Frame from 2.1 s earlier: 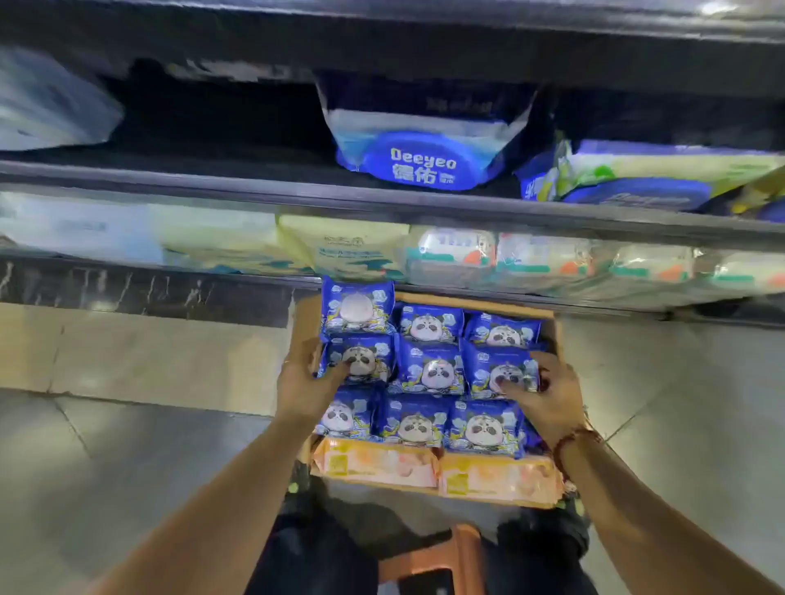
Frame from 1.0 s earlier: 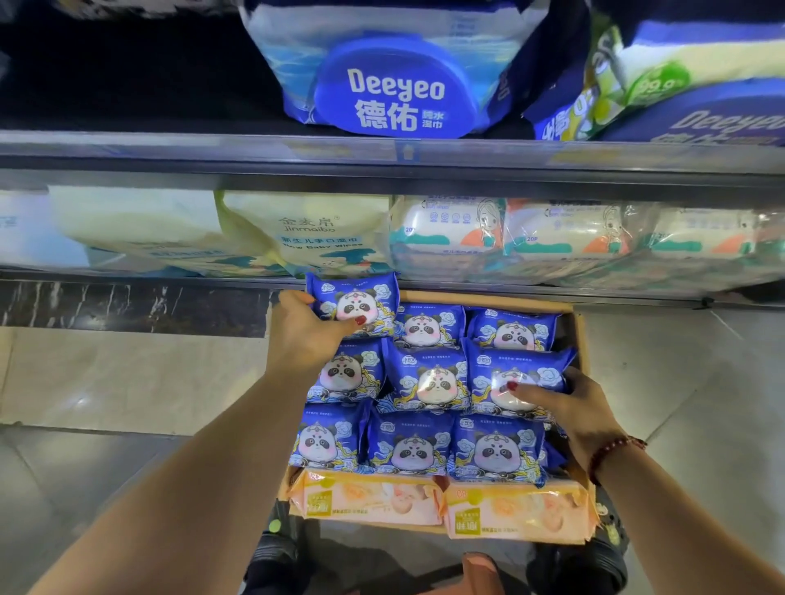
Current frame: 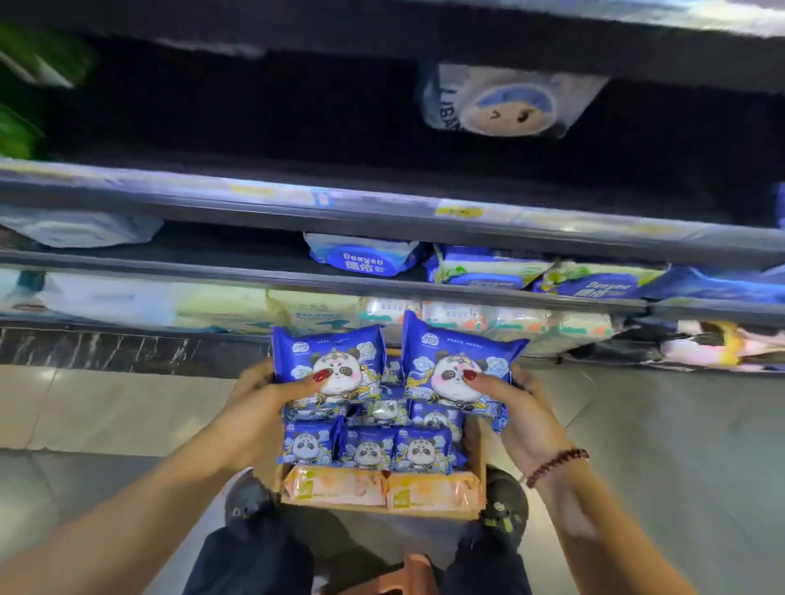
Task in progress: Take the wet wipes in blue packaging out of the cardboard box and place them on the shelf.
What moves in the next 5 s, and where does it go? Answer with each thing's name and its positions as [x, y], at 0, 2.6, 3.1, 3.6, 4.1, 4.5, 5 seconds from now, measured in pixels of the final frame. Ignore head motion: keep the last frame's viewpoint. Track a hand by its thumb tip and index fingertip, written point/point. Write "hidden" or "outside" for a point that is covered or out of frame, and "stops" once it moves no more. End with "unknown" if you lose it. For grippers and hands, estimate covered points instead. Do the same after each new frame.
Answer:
blue panda wet wipes pack: [331, 367] hidden hidden outside outside outside outside
blue panda wet wipes pack: [456, 369] hidden hidden outside stops

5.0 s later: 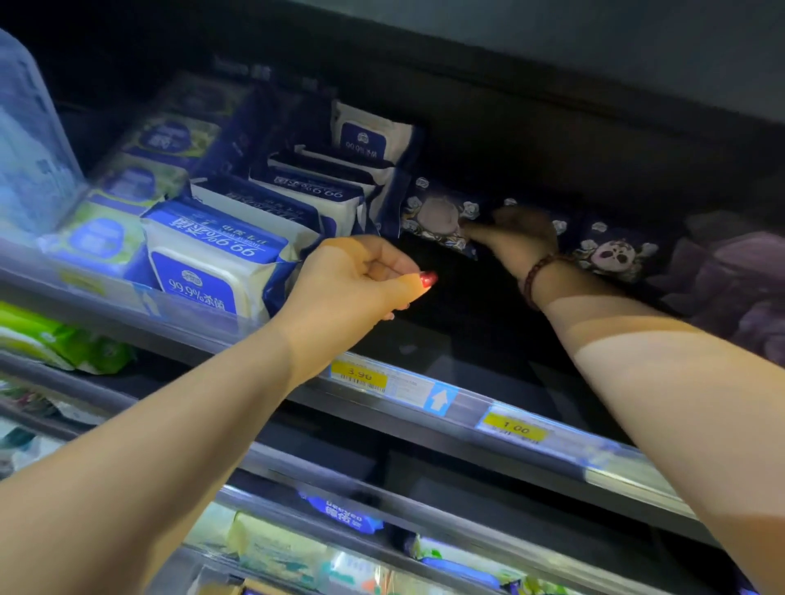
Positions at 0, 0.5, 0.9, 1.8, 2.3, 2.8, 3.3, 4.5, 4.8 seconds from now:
blue panda wet wipes pack: hidden outside outside outside outside outside outside [428, 278] [408, 258]
blue panda wet wipes pack: hidden outside outside outside outside outside outside [621, 305] [565, 261]
left hand: [429, 273]/[421, 272] [452, 439]/[449, 399] outside outside outside outside outside [418, 277]/[391, 223] [393, 256]/[367, 214]
right hand: [457, 217]/[476, 221] [532, 479]/[546, 423] outside outside outside outside outside [614, 264]/[666, 253] [561, 236]/[599, 217]

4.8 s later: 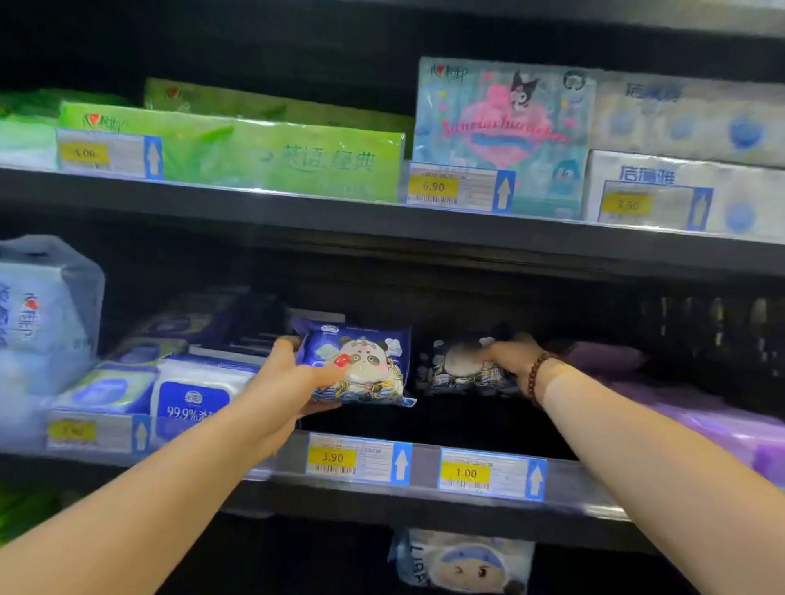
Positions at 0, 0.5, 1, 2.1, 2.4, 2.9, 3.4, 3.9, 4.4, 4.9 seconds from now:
blue panda wet wipes pack: [357, 363] [361, 371] [361, 373] [382, 360] [425, 353] [377, 376] [368, 380] stops
blue panda wet wipes pack: [464, 364] [447, 384] [437, 386] hidden hidden hidden hidden hidden hidden hidden
left hand: [347, 364]/[325, 345] [352, 371]/[332, 347] [353, 370]/[333, 346] [373, 354]/[351, 334] [401, 356]/[376, 329] [343, 441]/[336, 438] stops
right hand: [457, 353]/[478, 344] [460, 388]/[469, 385] [444, 413]/[430, 363] [424, 355]/[418, 349] [433, 359]/[435, 350] [369, 378]/[396, 363] [383, 390]/[404, 384] [370, 392]/[388, 364] [372, 403]/[385, 361] [390, 400]/[395, 358]

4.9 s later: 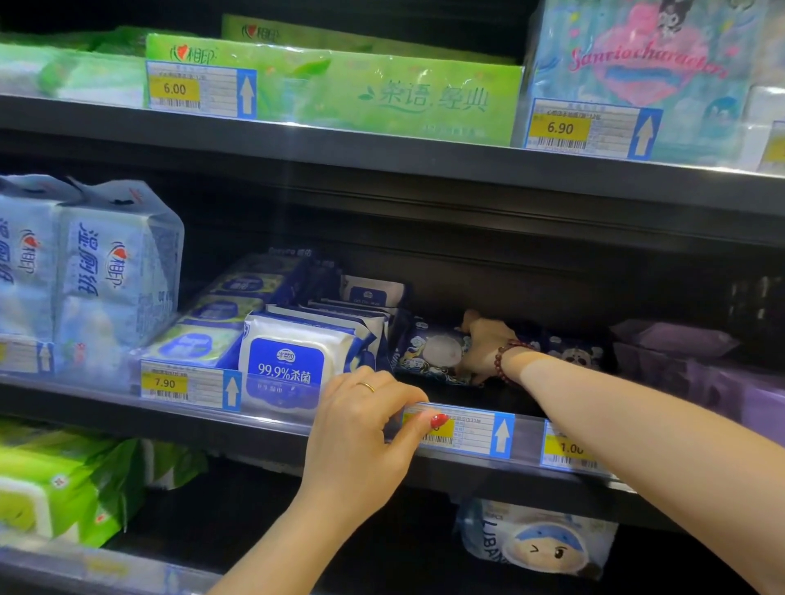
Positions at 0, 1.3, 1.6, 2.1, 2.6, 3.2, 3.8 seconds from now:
left hand: [439, 411]/[427, 405] [438, 412]/[424, 403] [422, 424]/[422, 379] outside outside outside outside
right hand: [458, 373]/[460, 330] [454, 360]/[461, 322] [476, 353]/[477, 320] outside outside unknown

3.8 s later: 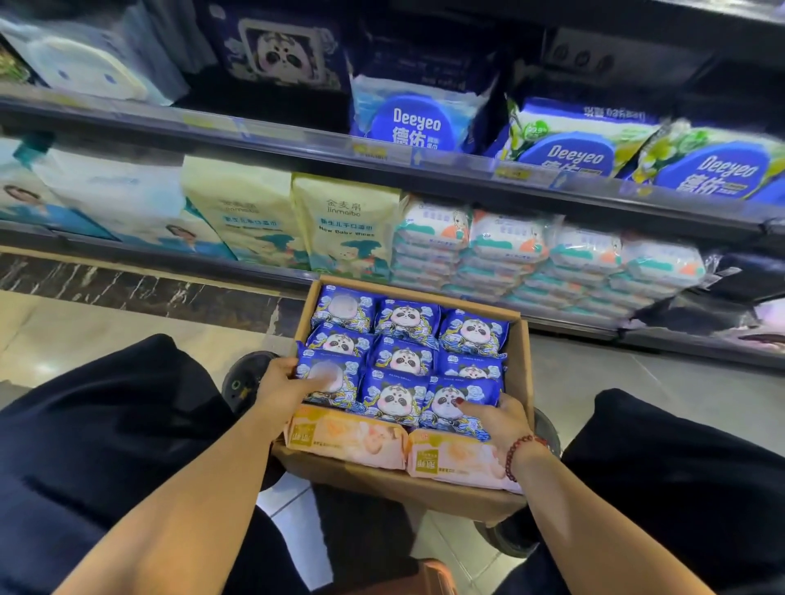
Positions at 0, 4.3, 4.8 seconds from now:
blue panda wet wipes pack: [328, 377] outside outside
blue panda wet wipes pack: [460, 404] outside hidden
left hand: [340, 380]/[310, 371] outside outside
right hand: [451, 405]/[463, 396] outside outside

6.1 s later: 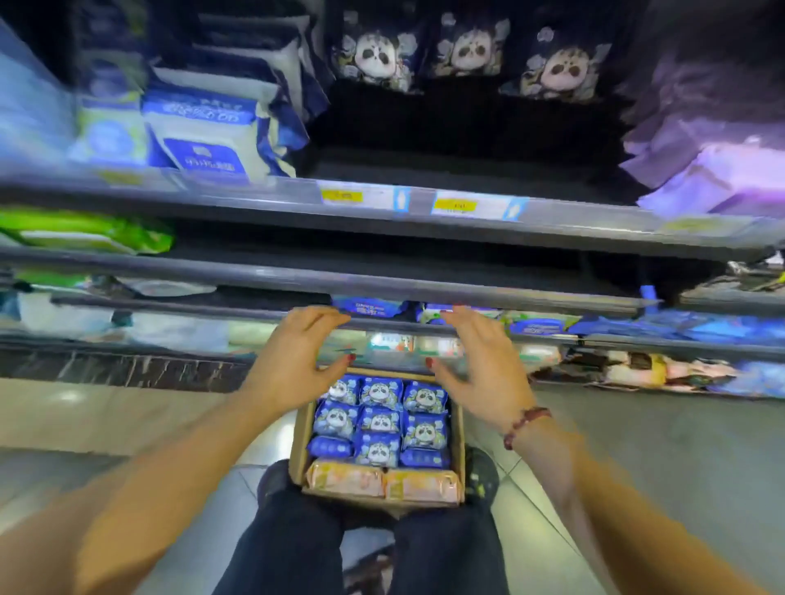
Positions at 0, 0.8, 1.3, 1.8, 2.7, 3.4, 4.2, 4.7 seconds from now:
blue panda wet wipes pack: [335, 418] [335, 418] [337, 417] [340, 423] [331, 423] [320, 375] [338, 206] [332, 201]
blue panda wet wipes pack: [378, 450] [378, 450] [375, 451] [375, 450] [386, 427] [429, 374] [482, 107] [464, 74]
left hand: [350, 357]/[346, 321] [327, 438]/[316, 416] [342, 422]/[319, 409] [347, 420]/[321, 417] [331, 429]/[327, 422] [323, 390]/[323, 367] [325, 204]/[333, 195] [319, 199]/[331, 190]
right hand: [431, 359]/[442, 314] [383, 444]/[398, 422] [375, 457]/[403, 439] [374, 450]/[389, 449] [387, 428]/[392, 426] [444, 380]/[446, 375] [491, 92]/[501, 90] [470, 54]/[506, 41]

